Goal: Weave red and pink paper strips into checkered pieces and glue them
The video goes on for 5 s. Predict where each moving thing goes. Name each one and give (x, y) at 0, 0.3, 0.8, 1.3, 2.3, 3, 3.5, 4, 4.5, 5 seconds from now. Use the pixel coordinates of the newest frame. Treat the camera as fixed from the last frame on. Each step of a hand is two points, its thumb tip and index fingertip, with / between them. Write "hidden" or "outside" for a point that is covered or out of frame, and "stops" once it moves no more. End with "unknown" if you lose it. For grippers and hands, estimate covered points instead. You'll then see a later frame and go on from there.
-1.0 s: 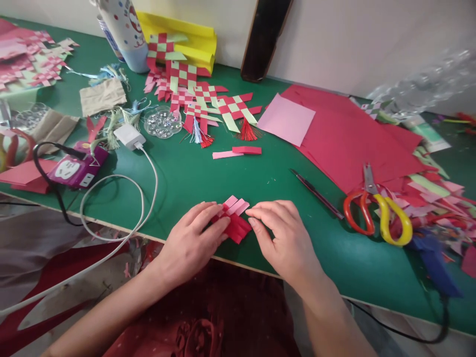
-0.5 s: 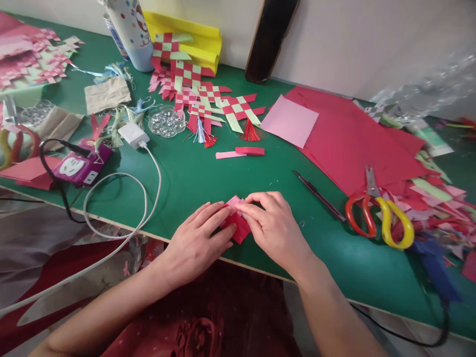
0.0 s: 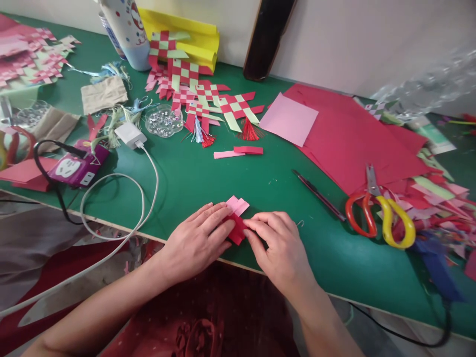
left hand: (230, 241)/(235, 222) (229, 239)/(231, 221) (222, 221)/(229, 219) (226, 223)/(230, 217) (224, 221)/(230, 217) stops
right hand: (247, 228)/(243, 225) (246, 222)/(247, 228) (246, 222)/(247, 229) (247, 223)/(249, 228) (246, 231)/(244, 229) (241, 229)/(242, 234) (245, 212)/(245, 208) (248, 236)/(248, 239) (240, 246)/(231, 247) (246, 219)/(244, 221)

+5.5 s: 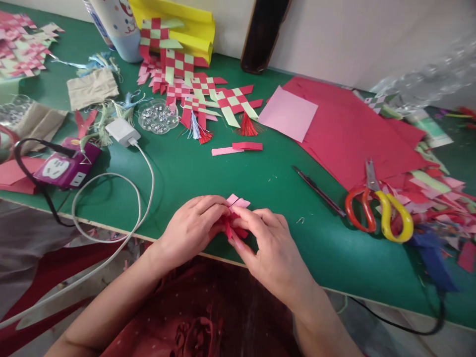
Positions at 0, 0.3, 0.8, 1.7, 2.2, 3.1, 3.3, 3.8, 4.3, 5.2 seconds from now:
left hand: (225, 219)/(229, 216) (223, 219)/(230, 216) (221, 220)/(230, 215) (231, 231)/(230, 218) (227, 226)/(231, 218) (225, 217)/(231, 212) (227, 221)/(231, 212) (222, 230)/(231, 223) (222, 229)/(234, 222) (224, 224)/(232, 233)
right hand: (233, 233)/(230, 206) (234, 232)/(229, 228) (235, 218)/(237, 219) (243, 213)/(241, 217) (238, 213)/(240, 214) (240, 245)/(232, 242) (239, 245)/(231, 241) (240, 241)/(233, 234) (242, 219)/(237, 217) (238, 210)/(232, 201)

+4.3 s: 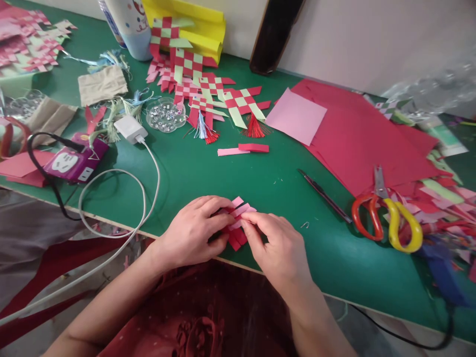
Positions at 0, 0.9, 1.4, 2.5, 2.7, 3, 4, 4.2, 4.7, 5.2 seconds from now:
left hand: (226, 230)/(238, 224) (228, 225)/(236, 235) (233, 234)/(240, 228) (234, 223)/(237, 228) (234, 224)/(237, 227) (237, 224)/(238, 224) (237, 227)/(240, 223) (237, 228)/(240, 223) (239, 230)/(243, 222) (233, 226)/(242, 211)
right hand: (246, 221)/(241, 218) (242, 212)/(237, 202) (249, 212)/(241, 202) (249, 232)/(248, 228) (249, 230)/(248, 231) (249, 225)/(244, 223) (242, 222)/(242, 203) (247, 220)/(240, 196) (252, 228)/(246, 222) (251, 217)/(248, 202)

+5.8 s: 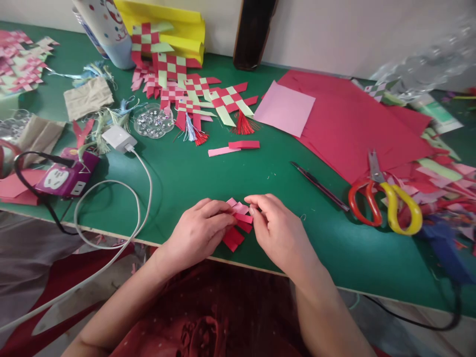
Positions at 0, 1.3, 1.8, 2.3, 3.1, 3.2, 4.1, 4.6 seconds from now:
left hand: (228, 222)/(238, 222) (227, 222)/(236, 219) (230, 220)/(237, 215) (218, 216)/(237, 211) (238, 270)/(238, 227) (243, 275)/(241, 228) (238, 276)/(243, 234) (237, 274)/(243, 235)
right hand: (253, 207)/(244, 202) (244, 227)/(237, 228) (245, 229)/(236, 230) (242, 235)/(236, 230) (248, 248)/(237, 240) (251, 244)/(240, 237) (229, 198)/(224, 184) (229, 197)/(225, 181)

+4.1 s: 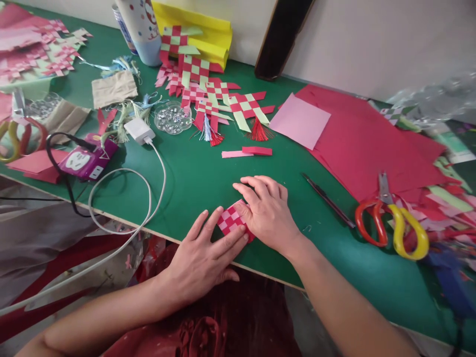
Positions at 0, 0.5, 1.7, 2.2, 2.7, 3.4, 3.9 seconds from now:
red and pink woven paper piece: (234, 220) (236, 222) (238, 227) (238, 226) (240, 225) (238, 266) (229, 224)
left hand: (239, 278)/(248, 237) (238, 276)/(248, 239) (229, 258)/(236, 218) (229, 263)/(239, 223) (232, 279)/(245, 221) (226, 271)/(243, 265) (236, 223)/(233, 222)
right hand: (238, 200)/(235, 186) (238, 199)/(236, 184) (238, 198)/(234, 182) (270, 202)/(256, 184) (269, 263)/(263, 244) (275, 279)/(269, 263) (291, 278)/(288, 264)

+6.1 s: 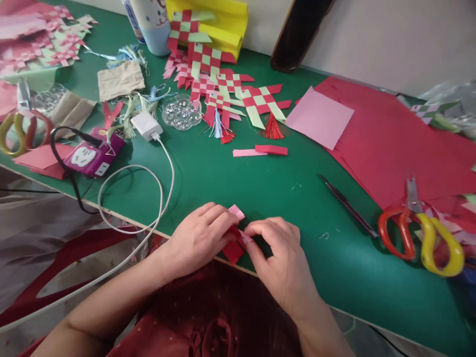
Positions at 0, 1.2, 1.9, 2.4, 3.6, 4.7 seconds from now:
left hand: (234, 230)/(242, 221) (232, 230)/(235, 236) (233, 229)/(235, 236) (232, 232)/(234, 238) (229, 230)/(249, 218) (233, 228)/(244, 224)
right hand: (248, 233)/(246, 238) (252, 241)/(251, 237) (252, 240)/(247, 238) (253, 242)/(250, 243) (251, 237)/(252, 210) (255, 230)/(250, 218)

